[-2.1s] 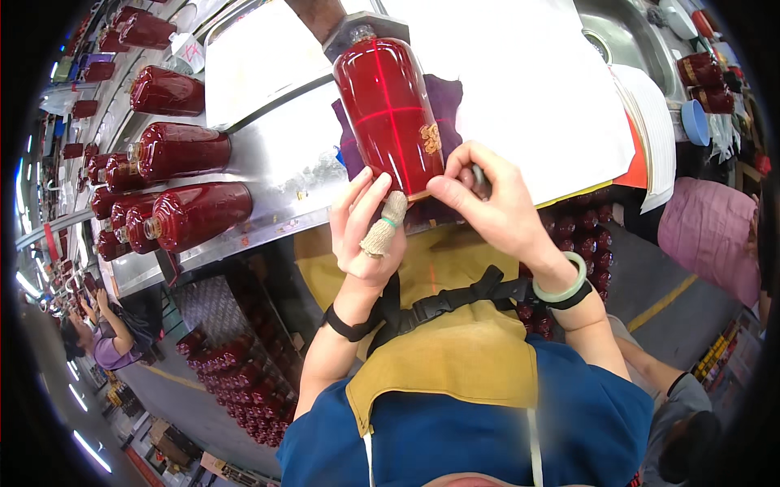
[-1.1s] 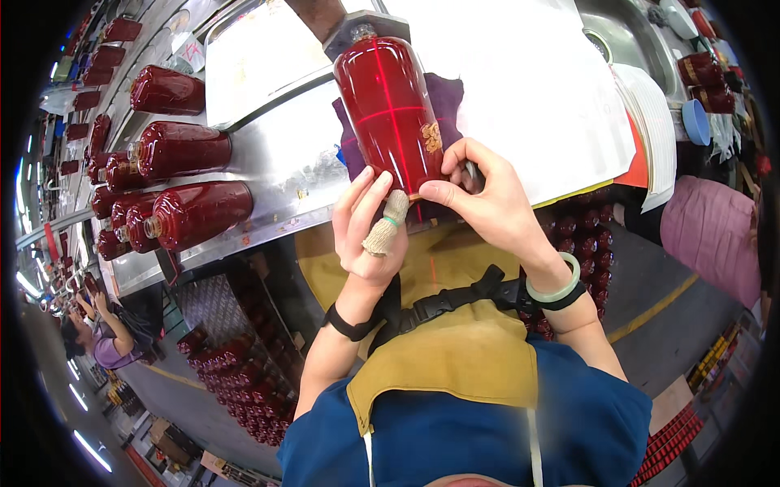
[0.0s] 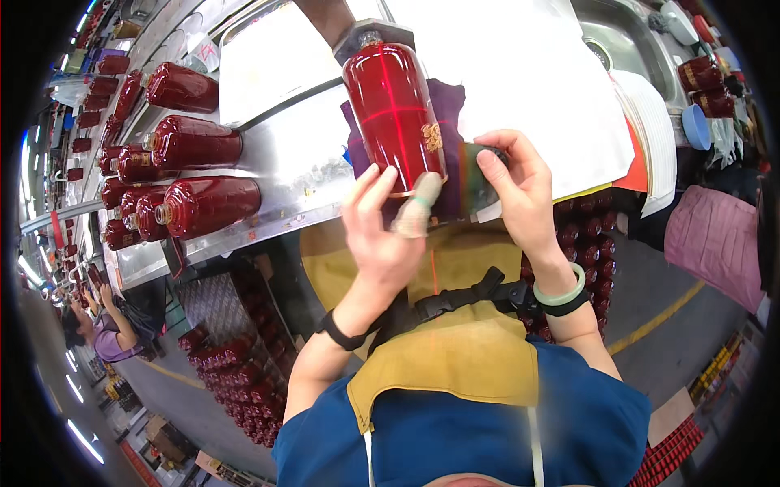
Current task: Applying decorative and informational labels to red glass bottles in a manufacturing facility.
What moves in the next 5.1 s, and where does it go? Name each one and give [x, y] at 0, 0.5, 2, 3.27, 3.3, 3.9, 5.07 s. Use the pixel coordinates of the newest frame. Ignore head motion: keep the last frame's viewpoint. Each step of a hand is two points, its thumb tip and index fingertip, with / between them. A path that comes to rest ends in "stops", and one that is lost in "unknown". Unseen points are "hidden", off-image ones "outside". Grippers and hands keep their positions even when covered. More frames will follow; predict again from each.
small dark squeegee: [483, 174] [462, 198] [448, 206] [484, 171] [482, 170] [495, 172] [455, 194]
square gold character decal: hidden hidden hidden hidden hidden [319, 70] [369, 98]
left hand: [422, 194]/[409, 164] [406, 192]/[369, 144] [406, 189]/[395, 147] [396, 186]/[373, 145] [382, 178]/[357, 136] [326, 82]/[309, 70] [301, 92]/[293, 58]
right hand: [477, 155]/[474, 142] [454, 169]/[457, 166] [445, 176]/[446, 173] [491, 147]/[489, 145] [491, 147]/[489, 146] [447, 190]/[466, 151] [423, 193]/[411, 151]

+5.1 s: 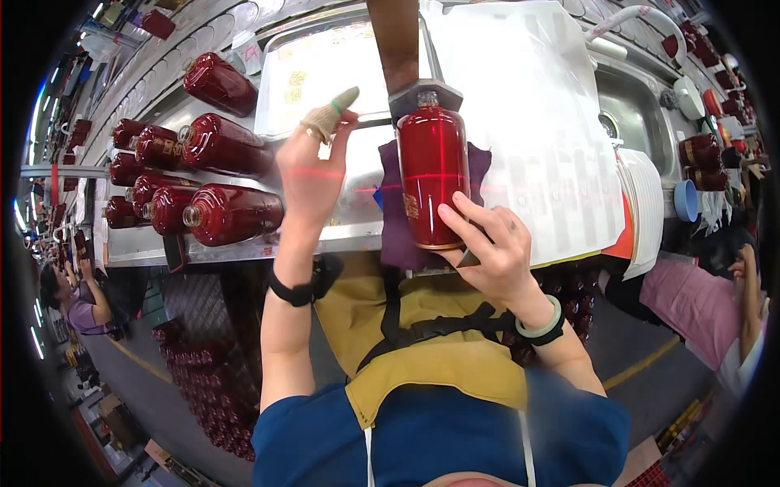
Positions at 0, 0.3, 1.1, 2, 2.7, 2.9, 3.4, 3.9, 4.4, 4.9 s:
small dark squeegee: [473, 250] [528, 203] [486, 160] [489, 163] [492, 129] [495, 140] [525, 162] [493, 184] [490, 163] [491, 157]
square gold character decal: [414, 151] [439, 175] [439, 173] [441, 165] [442, 125] [438, 130] [464, 154] [440, 188] [437, 169] [440, 169]
left hand: [350, 128]/[352, 95] [424, 194]/[440, 153] [422, 161]/[410, 131] [424, 165]/[403, 130] [423, 153]/[387, 107] [435, 144]/[416, 102] [409, 171]/[382, 128] [427, 189]/[409, 150] [417, 167]/[388, 123] [429, 158]/[400, 120]
right hand: [443, 244]/[444, 208] [487, 197]/[493, 169] [447, 155]/[458, 117] [445, 158]/[459, 120] [450, 118]/[452, 116] [452, 130]/[455, 128] [480, 152]/[482, 149] [455, 184]/[458, 177] [455, 165]/[462, 161] [451, 148]/[461, 140]

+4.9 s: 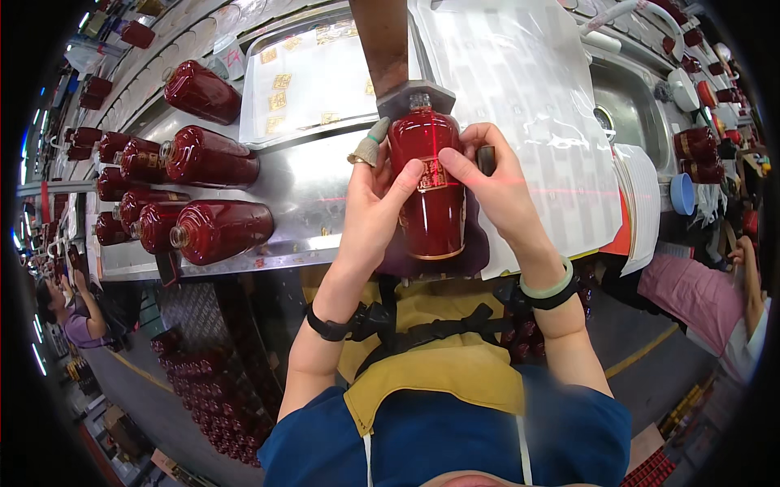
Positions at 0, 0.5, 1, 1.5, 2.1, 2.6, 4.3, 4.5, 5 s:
small dark squeegee: [486, 159] [487, 167] [488, 168] [486, 169] [487, 168] [460, 224] hidden hidden hidden
left hand: [421, 164]/[389, 123] [421, 169]/[395, 132] [422, 171]/[395, 132] [412, 168]/[397, 133] [415, 170]/[395, 133] [428, 179]/[395, 132] [429, 183]/[385, 137] [317, 180]/[330, 145] [305, 191]/[335, 151]
right hand: [444, 152]/[454, 143] [439, 164]/[457, 152] [442, 163]/[456, 152] [446, 162]/[455, 157] [450, 160]/[456, 155] [461, 201]/[461, 191] [476, 144]/[466, 125] [427, 197]/[408, 188] [460, 145]/[450, 136]

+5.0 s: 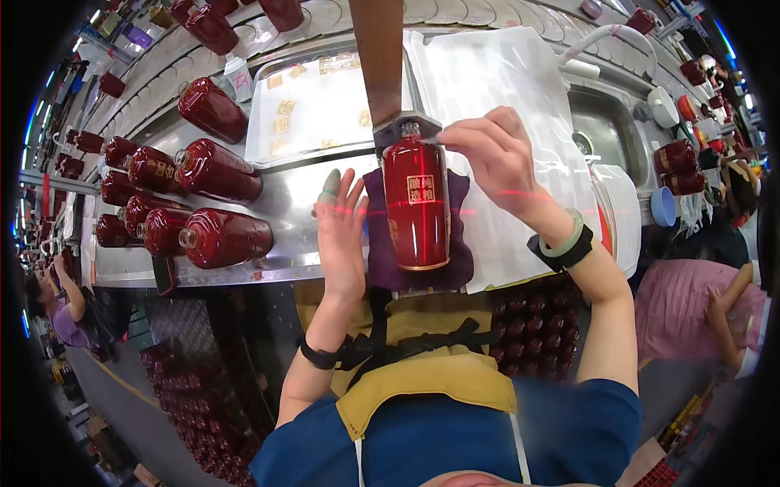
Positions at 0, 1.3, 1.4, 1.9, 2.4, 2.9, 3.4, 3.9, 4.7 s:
red glass bottle with gold decals: [417, 201] [426, 213] [438, 230] [485, 248] [465, 246] [490, 252] [579, 267] [680, 190] [674, 192]
small dark squeegee: hidden [467, 170] [467, 179] [642, 211] [634, 222] [622, 236] [607, 253] hidden hidden
blue plastic bowl: [663, 206] [663, 206] [663, 206] [663, 206] [658, 194] [615, 122] stops
left hand: [308, 206]/[334, 173] [379, 175]/[385, 168] [416, 197]/[412, 179] [477, 286]/[472, 208] [466, 283]/[452, 218] [489, 288]/[478, 218] [545, 305]/[558, 214] [419, 227]/[404, 170] [362, 230]/[350, 189]
right hand: [446, 168]/[437, 159] [448, 177]/[459, 148] [442, 191]/[457, 159] [634, 205]/[640, 192] [652, 202]/[655, 201] [612, 166]/[616, 150] [598, 249]/[600, 237] [696, 184]/[697, 187] [694, 185]/[701, 190]

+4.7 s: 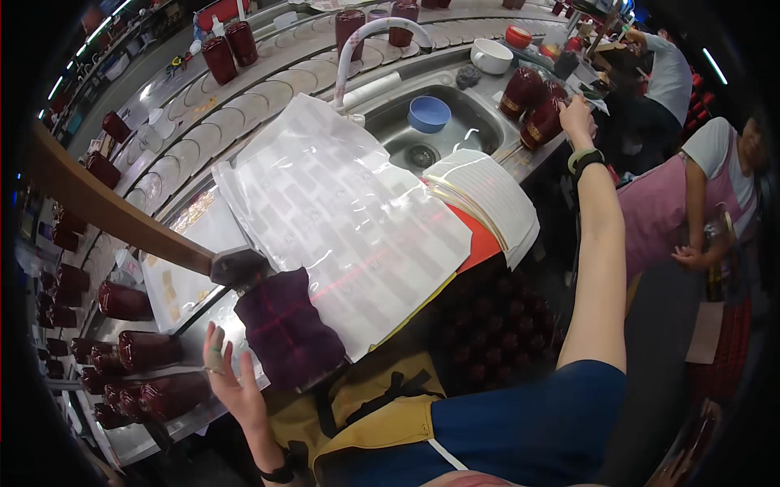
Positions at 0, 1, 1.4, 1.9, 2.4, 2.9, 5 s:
left hand: [242, 355]/[218, 331] [236, 359]/[216, 341] [231, 364]/[208, 345] unknown
right hand: [559, 101]/[571, 99] [559, 98]/[568, 100] [555, 98]/[564, 98] [559, 98]/[567, 98] [559, 101]/[572, 100] [558, 84]/[571, 88] [309, 361]/[290, 284]

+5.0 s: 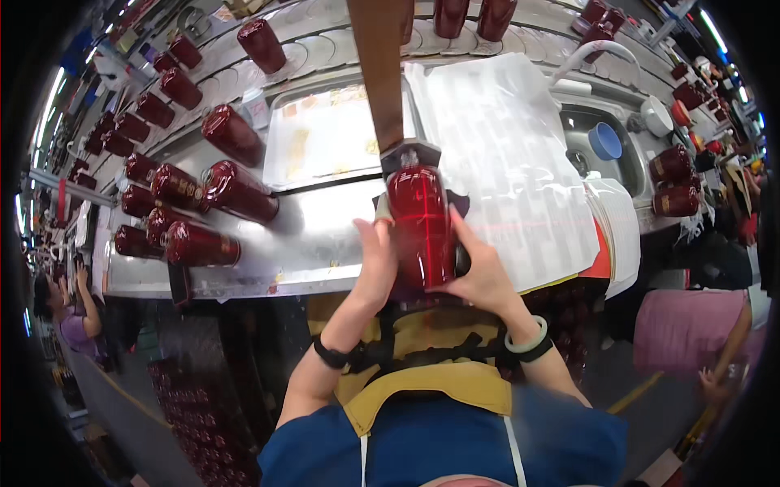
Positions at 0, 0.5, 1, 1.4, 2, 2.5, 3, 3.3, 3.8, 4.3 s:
small dark squeegee: hidden hidden hidden [504, 265] [495, 284] [517, 249] hidden hidden hidden hidden
white translucent cover sheet: [506, 170] [506, 170] [506, 170] [506, 170] [509, 185] [506, 180] [539, 139] [497, 109] [509, 90] [570, 104]
left hand: [352, 212]/[401, 201] [356, 223]/[397, 198] [365, 225]/[396, 194] [368, 230]/[392, 204] [372, 248]/[382, 209] [376, 248]/[384, 208] [381, 247]/[388, 206] [386, 244]/[390, 206] [401, 239]/[391, 208] [402, 237]/[394, 206]
right hand: [430, 284]/[456, 204] [424, 290]/[449, 207] [424, 287]/[451, 205] [473, 284]/[479, 246] [482, 292]/[483, 281] [501, 262]/[496, 251] [601, 121]/[602, 114] [509, 163]/[519, 156] [536, 142]/[533, 139] [626, 123]/[623, 111]

